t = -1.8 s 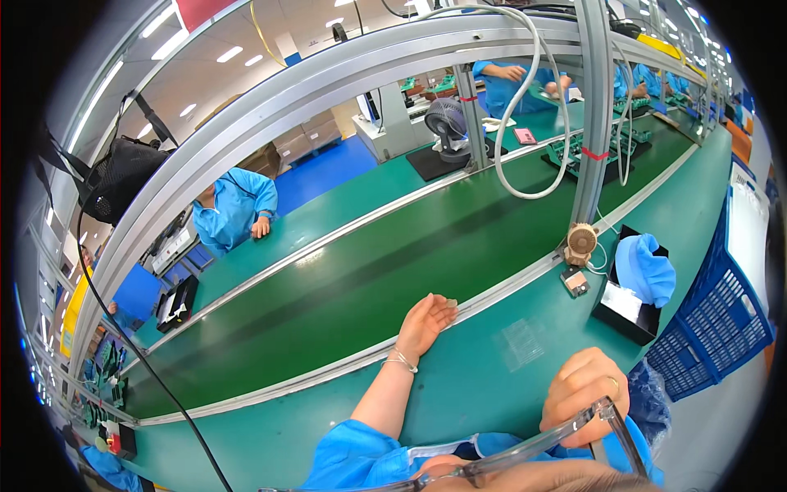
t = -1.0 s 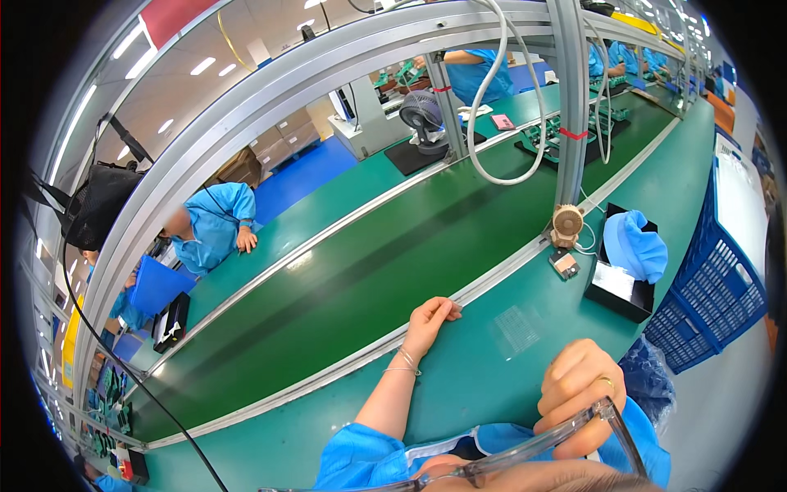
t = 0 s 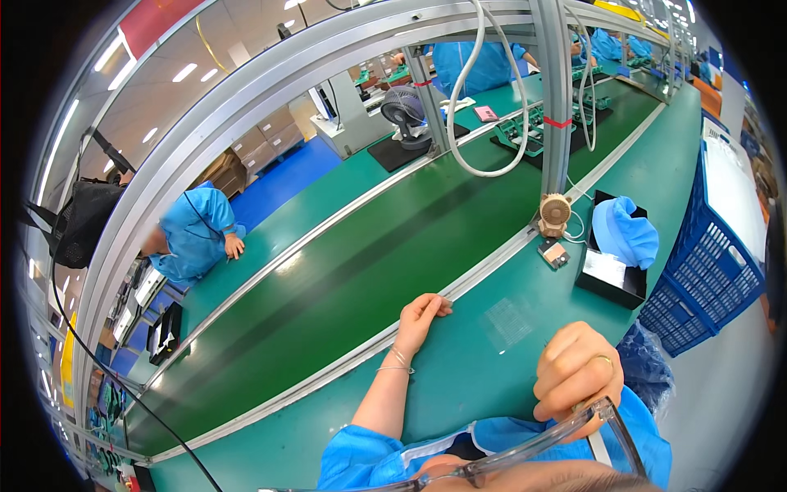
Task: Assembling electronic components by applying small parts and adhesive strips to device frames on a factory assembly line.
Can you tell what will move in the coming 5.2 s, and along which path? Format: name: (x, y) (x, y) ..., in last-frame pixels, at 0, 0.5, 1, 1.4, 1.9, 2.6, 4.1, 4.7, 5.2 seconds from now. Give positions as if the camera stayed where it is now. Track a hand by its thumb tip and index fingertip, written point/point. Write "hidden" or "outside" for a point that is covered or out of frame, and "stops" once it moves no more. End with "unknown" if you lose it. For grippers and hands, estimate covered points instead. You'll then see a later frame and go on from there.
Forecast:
metal tweezers: hidden hidden (551, 197) (532, 189) (443, 325) (418, 354) (558, 325) (528, 344) (533, 349)
black tray with four green device frames: (536, 133) (536, 133) (536, 133) (536, 133) (536, 133) (536, 133) (500, 164) (374, 318) (396, 394)
left hand: (438, 299)/(447, 303) (439, 299)/(448, 303) (437, 298)/(445, 303) (435, 296)/(445, 302) (433, 297)/(442, 302) (429, 291)/(439, 299) (464, 201)/(464, 196) (321, 388)/(320, 366) (327, 464)/(326, 438)
right hand: (544, 431)/(541, 439) (538, 436)/(537, 440) (550, 223)/(524, 218) (535, 206)/(511, 201) (465, 336)/(444, 337) (436, 366)/(428, 359) (560, 332)/(562, 328) (542, 345)/(527, 334) (545, 355)/(533, 343)

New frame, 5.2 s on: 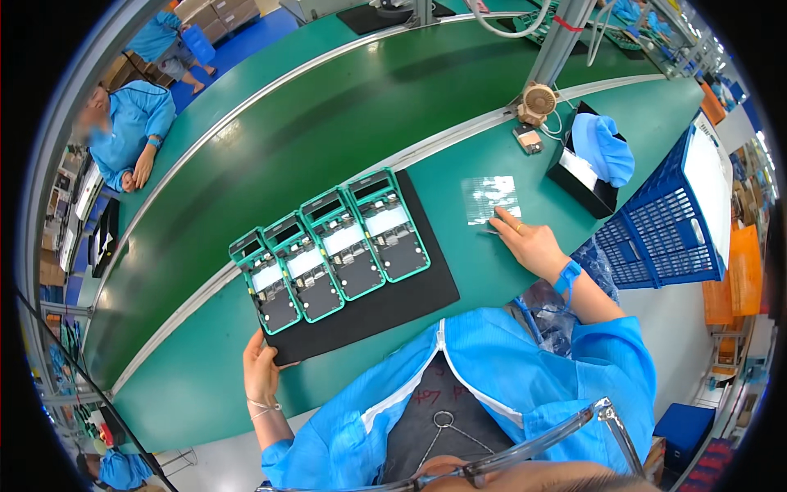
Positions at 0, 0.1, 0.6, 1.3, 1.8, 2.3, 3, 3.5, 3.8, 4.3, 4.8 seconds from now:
metal tweezers: (494, 231) (496, 227) (538, 228) (509, 270) (501, 270) (500, 270) (399, 237) (397, 237) (399, 243) (507, 260) (506, 269)
clear sheet of adhesive strips: (491, 200) (491, 200) (491, 200) (485, 228) stops
left hand: (274, 351)/(270, 320) (270, 347)/(269, 316) (435, 273)/(445, 243) (461, 285)/(469, 245) (462, 289)/(471, 255) (462, 288)/(469, 256) (388, 263)/(383, 241) (389, 264)/(384, 242) (390, 260)/(385, 241) (416, 269)/(421, 245) (467, 291)/(480, 265)
right hand: (506, 240)/(495, 224) (509, 236)/(498, 220) (530, 227)/(520, 228) (509, 284)/(503, 269) (504, 288)/(500, 274) (504, 284)/(498, 272) (419, 255)/(403, 245) (417, 256)/(401, 244) (418, 259)/(402, 246) (509, 271)/(503, 261) (513, 286)/(508, 273)

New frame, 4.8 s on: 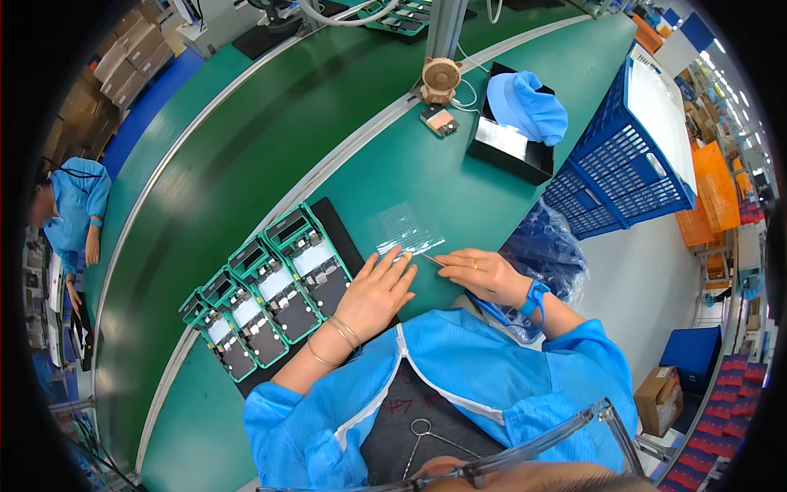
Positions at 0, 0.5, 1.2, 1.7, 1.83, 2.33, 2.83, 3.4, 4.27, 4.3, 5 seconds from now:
metal tweezers: (443, 266) (438, 268) (433, 264) (316, 295) (285, 288) (284, 290) (288, 293) (436, 260) (436, 261) (435, 262) (264, 312)
left hand: (409, 297)/(414, 269) (410, 297)/(413, 270) (408, 294)/(409, 270) (285, 313)/(276, 297) (283, 314)/(273, 298) (287, 315)/(276, 298) (288, 311)/(278, 297) (360, 306)/(356, 281) (406, 296)/(413, 267) (405, 296)/(412, 267) (254, 334)/(247, 323)
right hand: (454, 281)/(445, 271) (455, 285)/(443, 275) (451, 278)/(441, 271) (340, 304)/(319, 299) (314, 305)/(294, 297) (308, 304)/(290, 296) (309, 305)/(293, 296) (448, 276)/(437, 264) (452, 277)/(442, 266) (451, 277)/(441, 267) (292, 326)/(269, 322)

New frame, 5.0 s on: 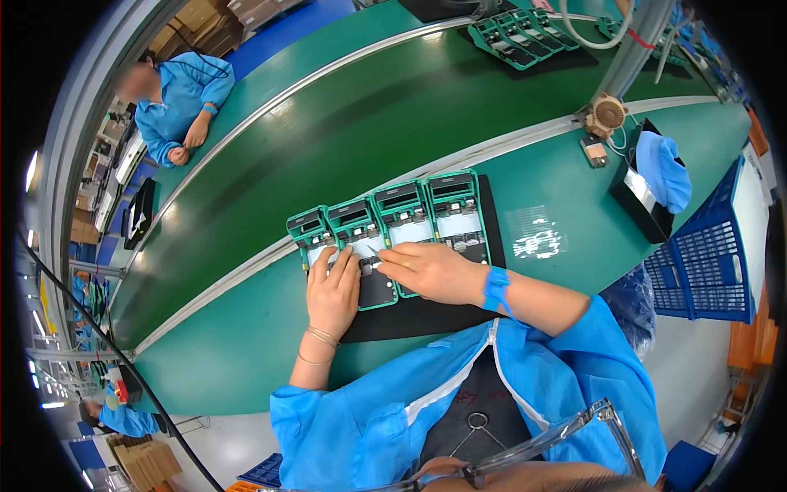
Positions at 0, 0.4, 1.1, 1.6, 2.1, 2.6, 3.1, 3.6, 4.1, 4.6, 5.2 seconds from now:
metal tweezers: (384, 256) (366, 256) (385, 255) (563, 270) (565, 272) (568, 264) (432, 267) (326, 261) (327, 264) (512, 208) (570, 222)
black tray with four green device frames: (396, 255) (396, 255) (396, 255) (396, 255) (396, 255) (396, 255) (396, 255) (396, 255) (396, 255) (391, 262) (258, 177)
left hand: (357, 273)/(355, 260) (358, 275)/(355, 261) (359, 276)/(358, 261) (489, 288)/(505, 267) (521, 293)/(538, 268) (524, 292)/(536, 268) (318, 277)/(319, 266) (319, 280)/(317, 268) (319, 281)/(318, 267) (428, 345)/(442, 310) (284, 206)/(285, 182)
right hand: (405, 280)/(386, 267) (385, 276)/(368, 262) (412, 279)/(389, 262) (566, 285)/(564, 273) (568, 290)/(568, 277) (577, 276)/(571, 271) (457, 285)/(441, 277) (348, 278)/(331, 267) (346, 280)/(331, 268) (503, 209)/(491, 200) (556, 216)/(550, 207)

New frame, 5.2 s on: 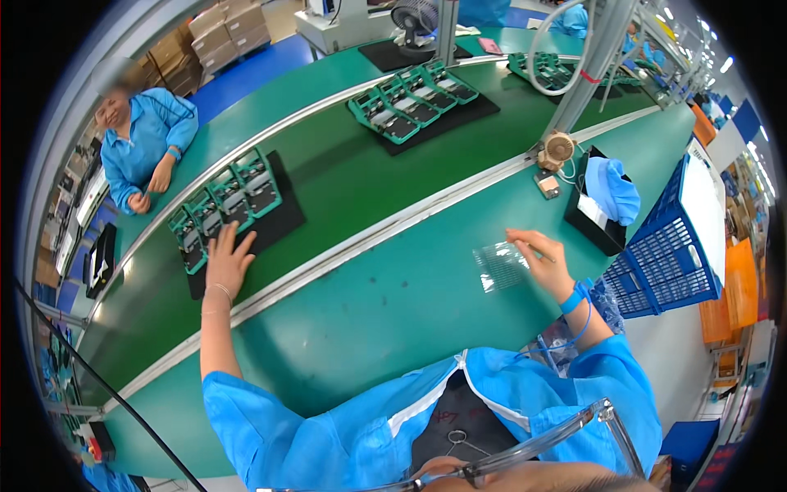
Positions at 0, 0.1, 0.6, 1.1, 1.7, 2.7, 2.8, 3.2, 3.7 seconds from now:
metal tweezers: (531, 248) (527, 255) (521, 283) (517, 276) (478, 274) (515, 303) (515, 302) (509, 303) (447, 263)
black tray with four green device frames: (234, 219) (228, 205) (241, 173) stops
black tray with four green device frames: (421, 107) (421, 107) (409, 108) (392, 159) (366, 290) (386, 281) stops
left hand: (250, 257)/(251, 233) (249, 224)/(246, 201) (365, 113)/(358, 129) (352, 188)/(345, 181) (293, 330)/(275, 325) (477, 336)/(487, 306) (480, 339)/(491, 306) (481, 337)/(491, 306) (428, 292)/(430, 265)
right hand: (517, 245)/(511, 237) (512, 253)/(505, 245) (506, 286)/(497, 280) (513, 280)/(503, 276) (485, 275)/(470, 273) (522, 317)/(517, 307) (522, 318)/(517, 306) (521, 319)/(513, 308) (468, 283)/(452, 274)

